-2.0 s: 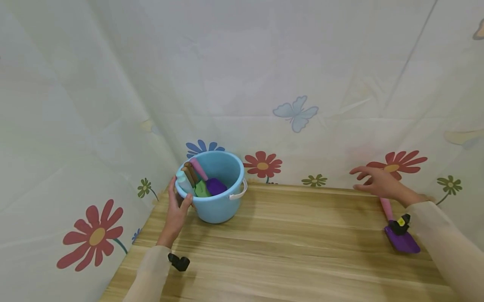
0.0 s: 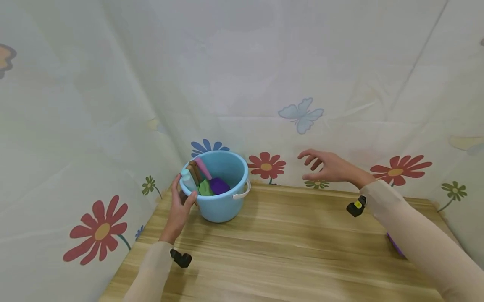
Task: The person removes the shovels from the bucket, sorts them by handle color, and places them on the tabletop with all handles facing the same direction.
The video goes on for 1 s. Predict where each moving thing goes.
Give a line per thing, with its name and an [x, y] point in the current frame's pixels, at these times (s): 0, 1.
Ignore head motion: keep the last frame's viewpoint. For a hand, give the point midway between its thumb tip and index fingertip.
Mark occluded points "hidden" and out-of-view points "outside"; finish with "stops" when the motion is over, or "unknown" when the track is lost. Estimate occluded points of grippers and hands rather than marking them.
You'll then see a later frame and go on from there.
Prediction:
right hand: [294, 168] [259, 155]

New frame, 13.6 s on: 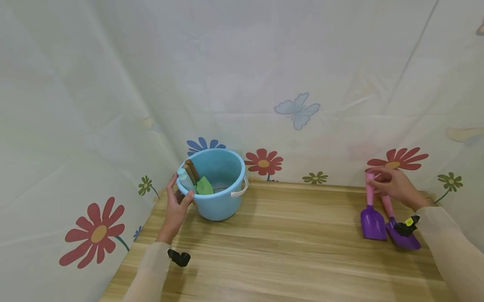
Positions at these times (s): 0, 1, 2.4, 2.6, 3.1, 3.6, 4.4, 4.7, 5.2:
purple toy shovel with pink handle: [371, 208] [371, 212] [371, 218] stops
right hand: [358, 176] [360, 181] [354, 190] [354, 190] [355, 189] [358, 188] [358, 187] [354, 185] [349, 181]

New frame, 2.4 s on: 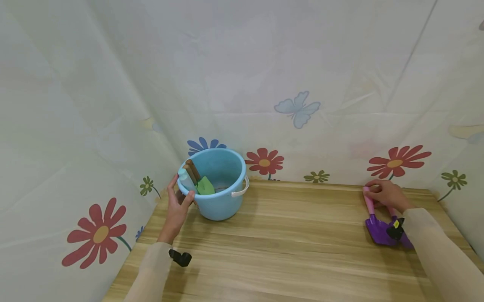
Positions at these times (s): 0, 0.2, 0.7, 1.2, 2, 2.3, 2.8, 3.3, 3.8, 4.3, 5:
right hand: [356, 189] [356, 189] [357, 188] [360, 187] [359, 186] [356, 184] [350, 180] [340, 176] [331, 172] [316, 167] [294, 158]

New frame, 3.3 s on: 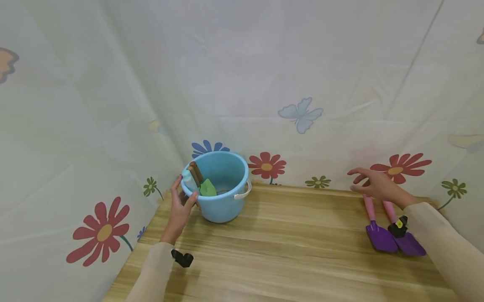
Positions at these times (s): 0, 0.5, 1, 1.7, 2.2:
right hand: [341, 181] [333, 177] [318, 172] [297, 162] [285, 159]

